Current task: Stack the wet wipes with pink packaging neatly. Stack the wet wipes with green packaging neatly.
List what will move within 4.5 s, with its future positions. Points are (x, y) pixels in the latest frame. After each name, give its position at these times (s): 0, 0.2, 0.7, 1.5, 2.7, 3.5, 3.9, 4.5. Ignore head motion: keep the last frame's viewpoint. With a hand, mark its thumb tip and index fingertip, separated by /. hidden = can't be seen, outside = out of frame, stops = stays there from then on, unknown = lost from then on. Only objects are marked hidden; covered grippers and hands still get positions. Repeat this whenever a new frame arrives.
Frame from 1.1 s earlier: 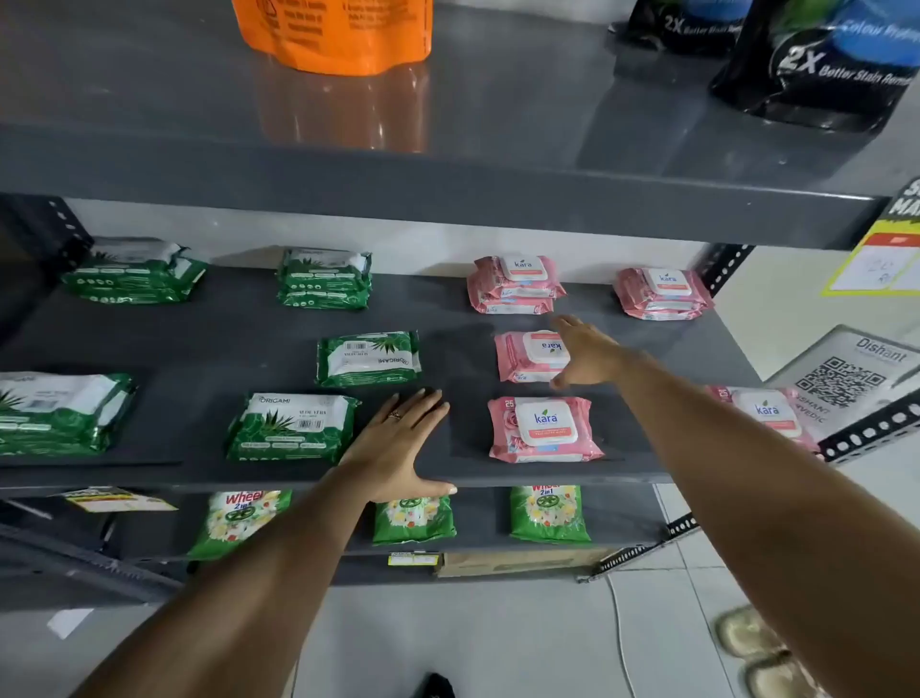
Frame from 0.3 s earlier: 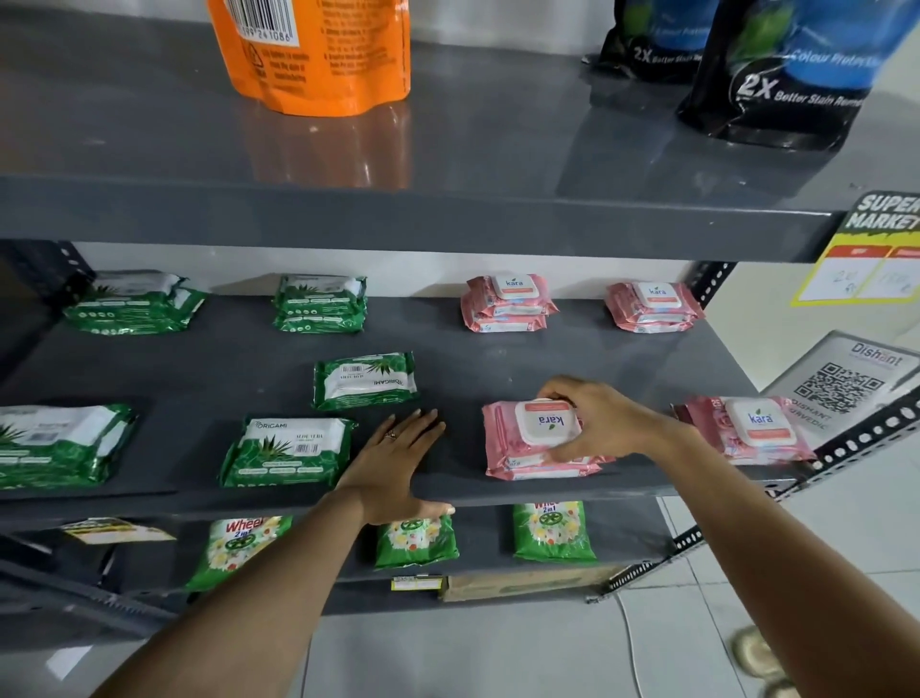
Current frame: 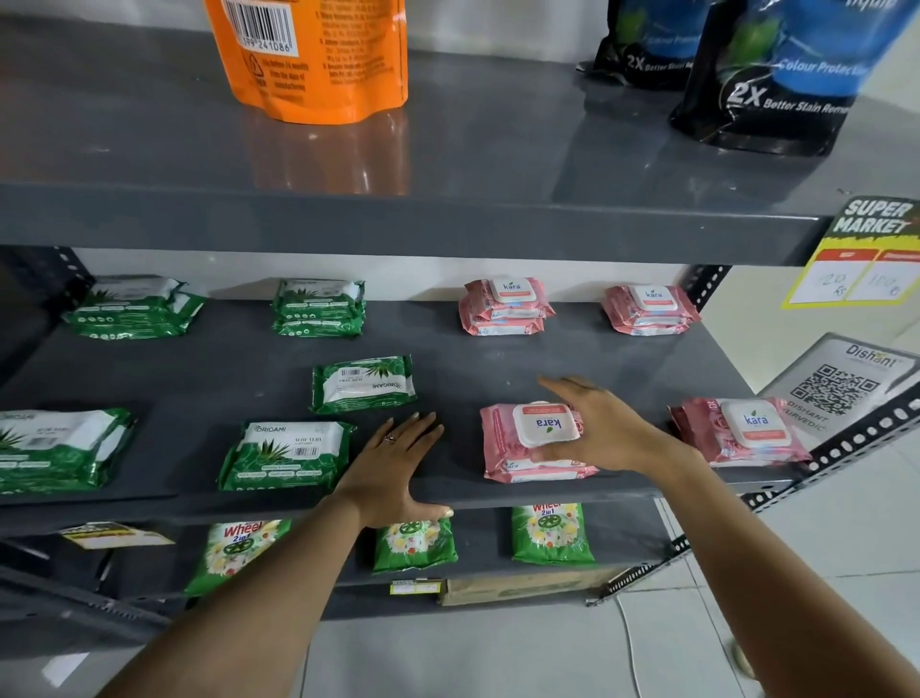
left hand: (452, 507)/(442, 420) (452, 508)/(441, 420) (451, 508)/(439, 421) (451, 508)/(439, 420) (451, 508)/(439, 422) (455, 510)/(440, 422) (407, 481)/(389, 410) (239, 534)/(227, 417)
right hand: (533, 457)/(541, 381) (520, 426)/(547, 402) (529, 430)/(542, 395) (518, 451)/(547, 402) (545, 455)/(531, 399) (546, 459)/(533, 399) (482, 382)/(486, 333) (369, 417)/(374, 356)

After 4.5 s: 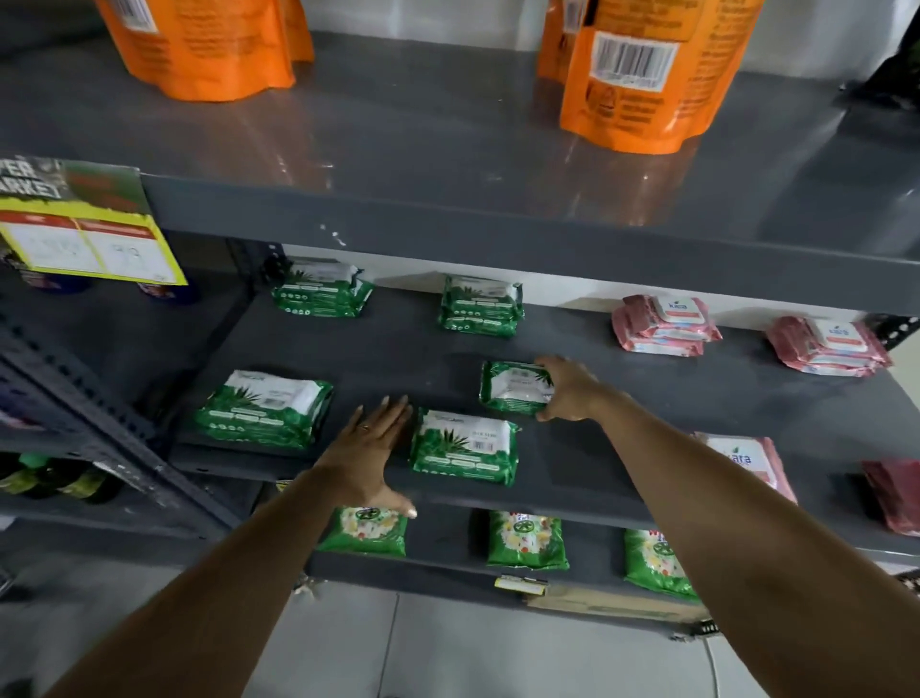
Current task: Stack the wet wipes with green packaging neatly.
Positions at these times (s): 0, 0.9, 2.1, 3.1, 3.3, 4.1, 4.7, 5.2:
green aloe wet wipes pack: (520, 387) (445, 432) (445, 445) (446, 430) stops
right hand: (535, 422)/(537, 361) (447, 420)/(462, 387) (441, 435)/(453, 402) (444, 454)/(477, 428) (447, 456)/(480, 402) (460, 465)/(458, 408) (455, 464)/(456, 407) (463, 437)/(475, 393)

